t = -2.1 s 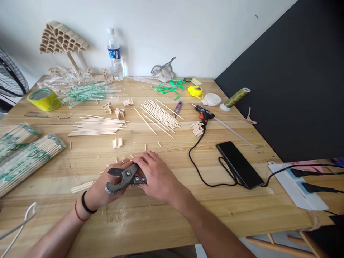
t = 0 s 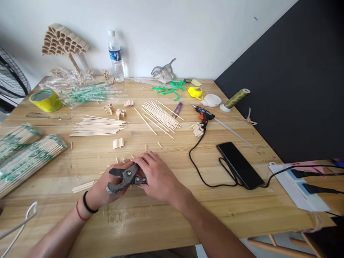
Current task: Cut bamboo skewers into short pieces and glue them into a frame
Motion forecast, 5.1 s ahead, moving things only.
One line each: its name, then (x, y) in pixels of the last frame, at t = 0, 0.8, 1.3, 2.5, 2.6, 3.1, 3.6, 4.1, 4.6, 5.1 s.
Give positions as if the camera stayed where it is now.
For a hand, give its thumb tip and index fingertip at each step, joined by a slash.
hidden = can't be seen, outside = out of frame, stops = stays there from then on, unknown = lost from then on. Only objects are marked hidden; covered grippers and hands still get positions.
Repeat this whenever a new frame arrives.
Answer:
grey metal cutting shears: (128, 177) (128, 178) (128, 177) (135, 168) (140, 163) (142, 162) (161, 146) (151, 156) (145, 159) (145, 158)
small bunch of bamboo skewers: (87, 186) (87, 186) (87, 186) (85, 186) (85, 186) (89, 185) (126, 166) (86, 187) (89, 176) (105, 176)
short bamboo piece: hidden hidden hidden hidden hidden hidden (139, 161) (134, 165) (133, 165) (125, 160)
left hand: (130, 178)/(142, 171) (130, 180)/(143, 169) (129, 178)/(143, 169) (129, 170)/(139, 164) (129, 166)/(136, 162) (133, 170)/(137, 161) (132, 170)/(135, 162) (129, 169)/(138, 166) (126, 167)/(138, 166) (118, 164)/(127, 160)
right hand: (138, 182)/(132, 163) (140, 180)/(131, 165) (139, 180)/(131, 165) (144, 172)/(138, 163) (145, 169)/(141, 163) (141, 166)/(143, 168) (144, 154)/(145, 162) (139, 161)/(143, 169) (141, 164)/(146, 168) (153, 163)/(145, 152)

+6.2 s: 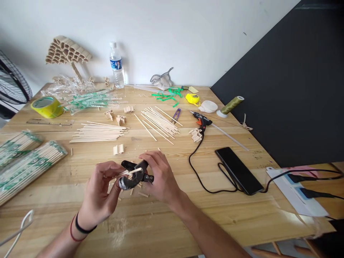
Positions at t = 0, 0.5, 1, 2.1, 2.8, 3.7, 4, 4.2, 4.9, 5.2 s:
grey metal cutting shears: (138, 176) (135, 176) (136, 178) (140, 166) (129, 187) (132, 180) (131, 172) (139, 164) (144, 164) (149, 159)
small bunch of bamboo skewers: (116, 178) (116, 177) (118, 180) (83, 187) (80, 188) (85, 186) (111, 179) (116, 177) (91, 185) (86, 186)
short bamboo piece: (134, 171) (133, 171) (135, 174) (138, 157) hidden hidden hidden hidden hidden hidden
left hand: (122, 178)/(118, 170) (120, 179)/(119, 170) (124, 181)/(125, 178) (124, 163)/(124, 163) (120, 181)/(127, 185) (124, 170)/(127, 177) (109, 161)/(118, 161) (116, 160)/(118, 158) (133, 176)/(134, 176) (132, 173)/(132, 169)
right hand: (144, 174)/(137, 160) (142, 175)/(136, 160) (142, 175)/(136, 161) (147, 171)/(148, 169) (132, 190)/(132, 185) (135, 183)/(135, 180) (140, 178)/(140, 176) (143, 171)/(146, 173) (137, 172)/(136, 175) (141, 166)/(145, 171)

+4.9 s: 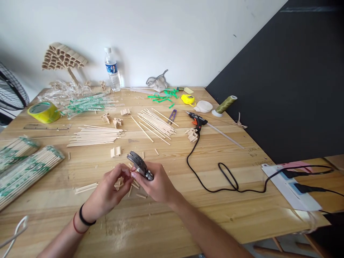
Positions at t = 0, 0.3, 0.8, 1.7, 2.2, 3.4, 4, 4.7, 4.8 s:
grey metal cutting shears: (141, 166) (146, 160) (152, 152) (154, 154) (150, 156) (153, 162) (147, 172) (135, 175) (136, 175)
small bunch of bamboo skewers: (89, 188) (84, 189) (124, 171) (124, 170) (125, 171) (128, 171) (127, 172) (120, 177) (121, 177)
left hand: (130, 178)/(131, 178) (130, 175)/(129, 170) (129, 173)/(126, 172) (128, 172)/(128, 171) (128, 173)/(130, 172) (128, 174)/(132, 171) (127, 174)/(130, 174) (119, 180)/(125, 177) (120, 181)/(126, 178)
right hand: (134, 173)/(133, 176) (138, 167)/(142, 172) (140, 165)/(141, 167) (140, 164)/(141, 168) (137, 167)/(138, 171) (138, 168)/(138, 170) (139, 174)/(139, 173) (144, 171)/(136, 163) (145, 171)/(136, 164)

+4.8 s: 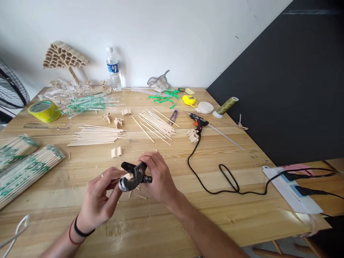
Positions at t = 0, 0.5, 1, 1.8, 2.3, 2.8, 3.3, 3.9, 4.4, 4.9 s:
grey metal cutting shears: (137, 176) (139, 174) (136, 175) (140, 168) (141, 174) (147, 184) (144, 181) (144, 178) (146, 179) (137, 175)
small bunch of bamboo skewers: (121, 178) (118, 178) (115, 182) (123, 171) (125, 174) (128, 174) (128, 176) (128, 174) (129, 173) (122, 176)
left hand: (121, 182)/(127, 179) (119, 180)/(125, 175) (121, 181)/(127, 179) (122, 175)/(125, 175) (123, 177)/(127, 176) (127, 177)/(129, 181) (128, 178)/(131, 182) (126, 177)/(129, 181) (127, 176)/(130, 179) (122, 178)/(127, 176)
right hand: (145, 172)/(137, 165) (143, 170)/(140, 164) (144, 172)/(140, 169) (140, 172)/(147, 178) (145, 173)/(140, 168) (141, 180)/(135, 176) (142, 180)/(141, 178) (141, 179)/(140, 175) (142, 180)/(138, 175) (144, 175)/(138, 167)

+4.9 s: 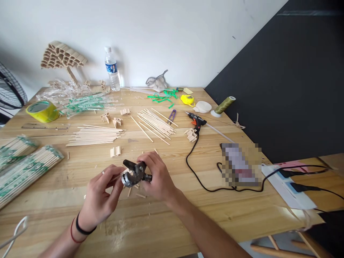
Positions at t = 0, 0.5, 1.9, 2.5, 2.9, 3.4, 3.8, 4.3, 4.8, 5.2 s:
grey metal cutting shears: (137, 173) (137, 174) (135, 174) (134, 173) (141, 166) (148, 155) (141, 158) (134, 165) (136, 175) (160, 160)
small bunch of bamboo skewers: (121, 174) (122, 176) (115, 180) (115, 179) (123, 170) (125, 166) (119, 175) (117, 184) (118, 180) (67, 173)
left hand: (122, 177)/(126, 174) (121, 179)/(128, 176) (120, 180)/(125, 179) (121, 178)/(125, 178) (123, 173)/(126, 172) (124, 170)/(124, 170) (130, 171)/(130, 170) (132, 179)/(129, 176) (125, 181)/(124, 183) (105, 155)/(107, 157)
right hand: (144, 174)/(137, 166) (142, 174)/(137, 166) (142, 174)/(141, 173) (140, 176)/(140, 174) (145, 169)/(141, 165) (142, 160)/(149, 170) (136, 168)/(137, 169) (129, 174)/(135, 176) (131, 178)/(136, 182) (145, 160)/(144, 162)

